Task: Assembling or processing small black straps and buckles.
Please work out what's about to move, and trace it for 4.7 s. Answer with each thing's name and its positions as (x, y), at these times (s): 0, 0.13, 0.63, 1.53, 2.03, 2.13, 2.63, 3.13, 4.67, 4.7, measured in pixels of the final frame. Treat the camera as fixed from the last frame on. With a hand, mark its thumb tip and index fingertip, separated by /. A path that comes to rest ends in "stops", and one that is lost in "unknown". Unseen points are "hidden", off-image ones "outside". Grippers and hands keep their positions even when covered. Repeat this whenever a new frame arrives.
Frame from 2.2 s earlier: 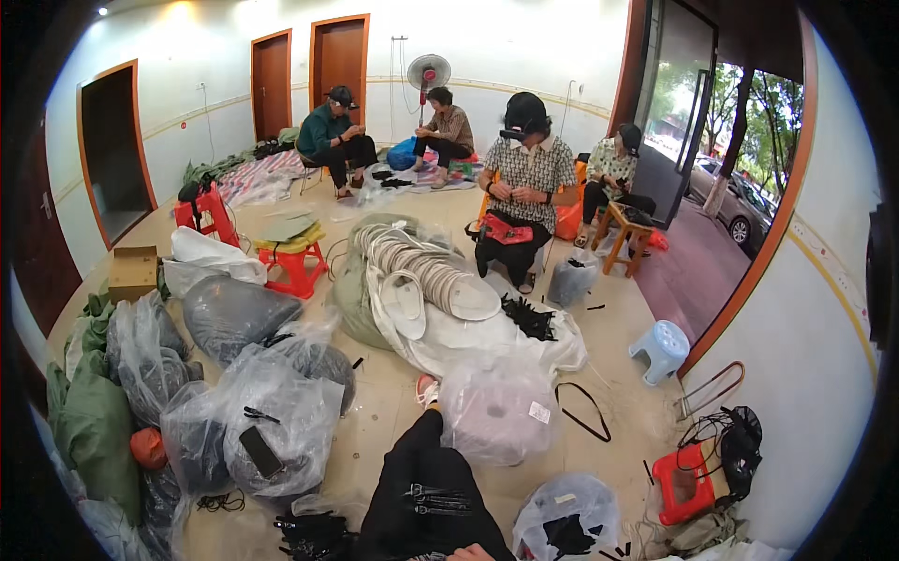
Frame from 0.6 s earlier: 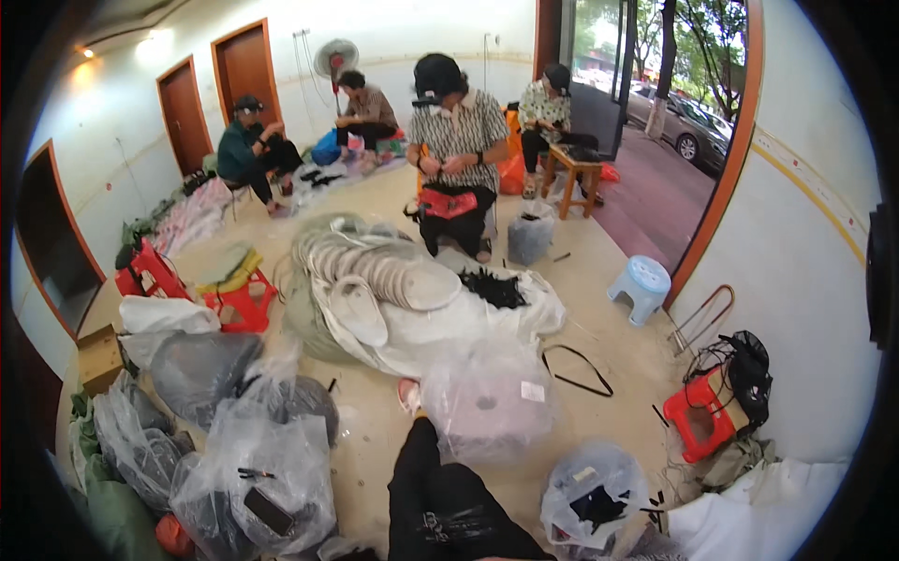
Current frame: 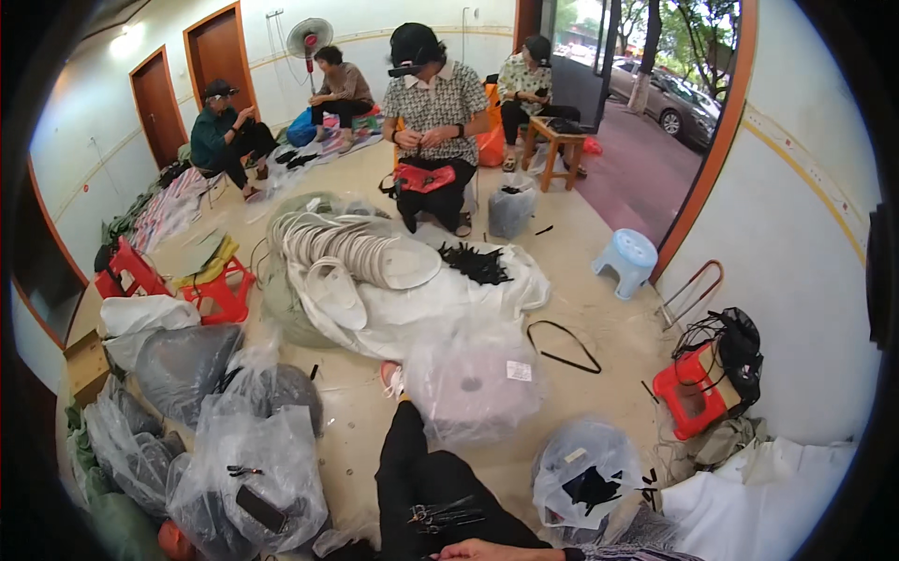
left hand: outside outside outside outside outside outside outside outside outside/(423, 553) outside/(427, 559)
right hand: outside outside outside outside outside outside outside outside (463, 542)/(461, 534) (465, 546)/(462, 537)

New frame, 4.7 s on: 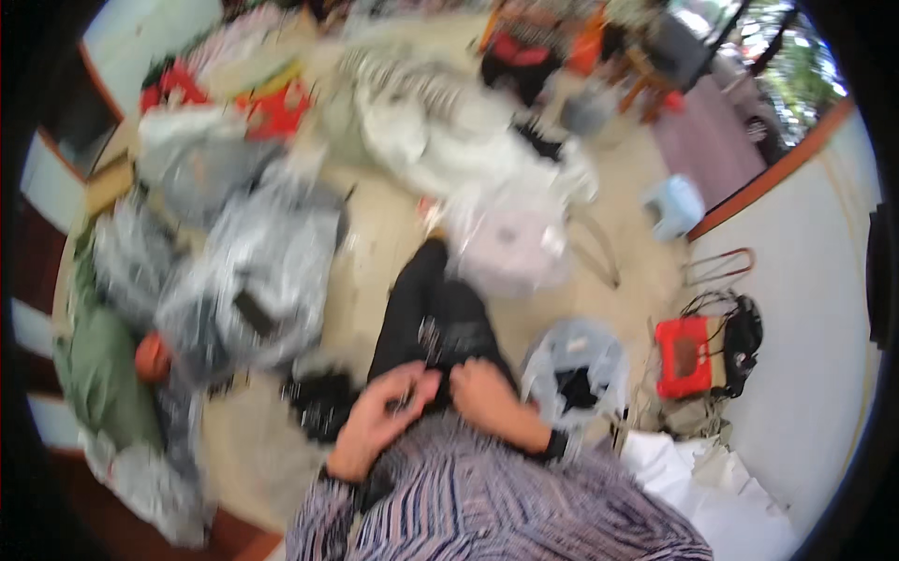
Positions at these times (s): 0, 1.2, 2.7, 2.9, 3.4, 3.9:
small black strap: hidden (446, 392) (447, 365) (441, 376) (444, 399) (433, 397)
bunch of small metal buckles: (398, 403) (416, 416) (407, 397) (391, 387) (402, 394) (405, 397)
left hand: (416, 396)/(423, 381) (426, 397)/(435, 406) (425, 397)/(426, 379) (408, 388)/(404, 369) (419, 396)/(422, 379) (423, 403)/(423, 390)
right hand: (459, 385)/(460, 375) (442, 405)/(446, 389) (450, 387)/(447, 397) (459, 392)/(450, 392) (464, 402)/(455, 402) (450, 399)/(445, 412)

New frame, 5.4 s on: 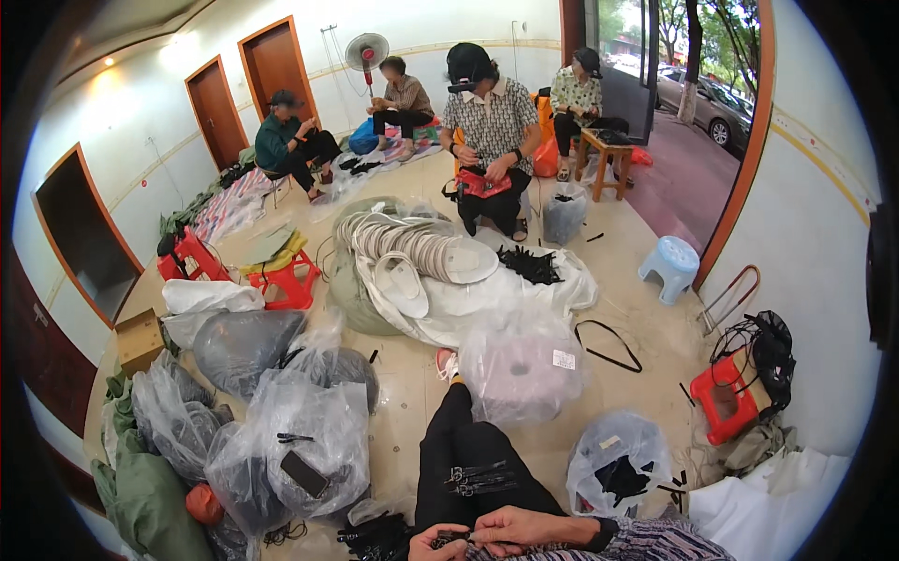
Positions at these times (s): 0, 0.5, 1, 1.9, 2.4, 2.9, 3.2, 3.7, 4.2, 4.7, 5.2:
bunch of small metal buckles: (444, 540) (447, 536) (445, 540) hidden hidden (473, 555) (471, 556) (467, 559) hidden hidden hidden
left hand: (466, 539)/(467, 527) (469, 535)/(469, 522) (467, 534)/(466, 523) (479, 559)/(478, 548) (503, 552)/(505, 543) (490, 553)/(489, 545) unknown
right hand: (475, 536)/(482, 548) (478, 532)/(482, 544) (473, 534)/(480, 548) (487, 550)/outside (511, 544)/(517, 558) (502, 549)/(503, 560) (501, 549)/(501, 559) (493, 555)/outside (496, 547)/(499, 558) stops

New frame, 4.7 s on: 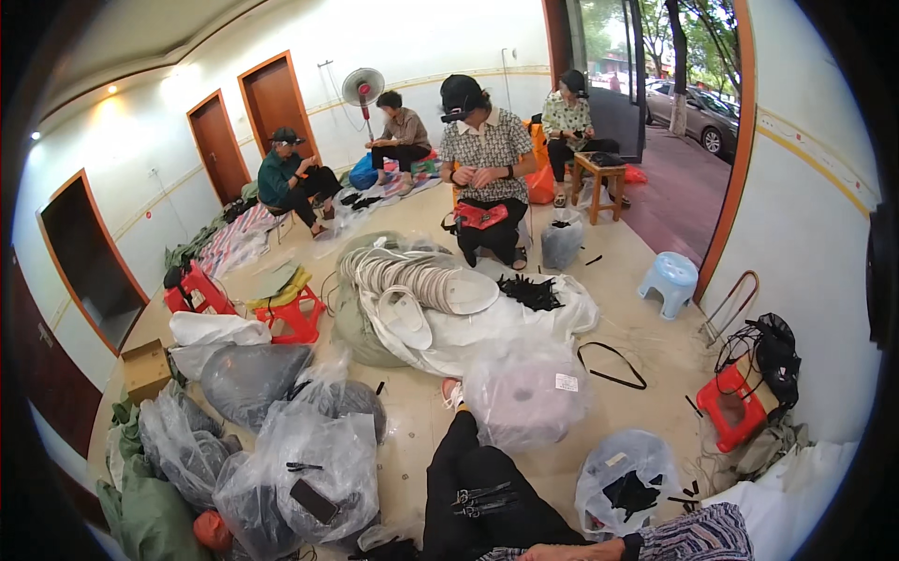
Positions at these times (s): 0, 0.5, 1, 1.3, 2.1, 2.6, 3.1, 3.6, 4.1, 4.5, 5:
small black strap: hidden hidden (413, 532) (384, 486) (412, 477) (416, 471) (415, 475) (428, 494) (425, 496) (422, 499) (430, 502)
bunch of small metal buckles: hidden hidden (378, 526) (345, 484) (384, 470) (385, 467) (386, 473) (397, 492) (399, 492) (395, 498) (406, 501)
right hand: (499, 560)/outside (500, 559)/outside (570, 504)/(579, 421) (592, 478)/(604, 381) (575, 477)/(581, 391) (526, 473)/(515, 383) (527, 470)/(517, 413) (562, 425)/(563, 377) (449, 418)/(439, 396) (556, 380)/(556, 367) (699, 239)/(707, 211)

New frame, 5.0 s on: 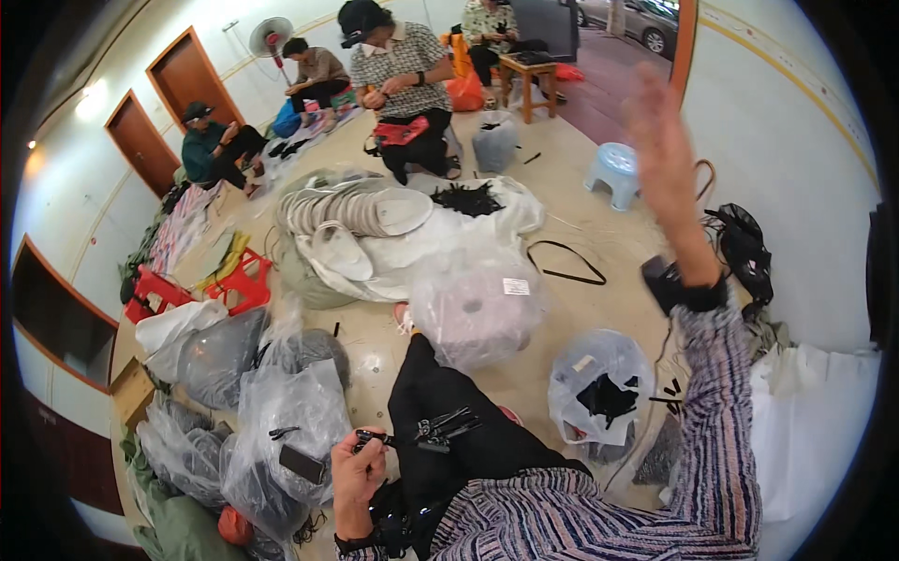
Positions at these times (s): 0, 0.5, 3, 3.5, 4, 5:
small black strap: (385, 440) (431, 442) hidden hidden hidden (471, 477)
bunch of small metal buckles: (361, 443) (403, 451) hidden hidden hidden (441, 505)
left hand: (378, 439)/(378, 431) (424, 451)/(427, 444) unknown
right hand: (632, 107)/(640, 77) (446, 442)/(454, 454) (457, 506)/(468, 497) (460, 503)/(469, 497) (471, 488)/(476, 479) (459, 477)/(473, 491)

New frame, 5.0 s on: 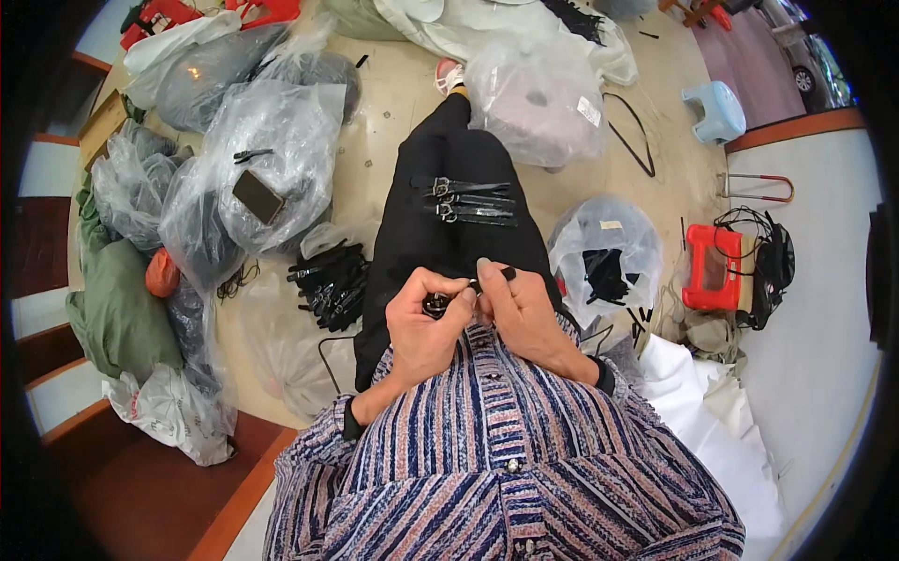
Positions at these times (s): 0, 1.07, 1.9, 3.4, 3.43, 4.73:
small black strap: (492, 279) (476, 292) (479, 284) (455, 269) (452, 273) (429, 281)
bunch of small metal buckles: (435, 303) (432, 299) (432, 302) (426, 293) (426, 292) (412, 285)
left hand: (467, 296)/(460, 293) (462, 290)/(455, 291) (461, 291)/(454, 298) (458, 298)/(456, 260) (461, 298)/(459, 263) (450, 282)/(450, 279)
right hand: (481, 272)/(481, 300) (483, 258)/(492, 315) (466, 296)/(469, 295) (476, 290)/(469, 276) (476, 292)/(467, 276) (449, 281)/(437, 285)

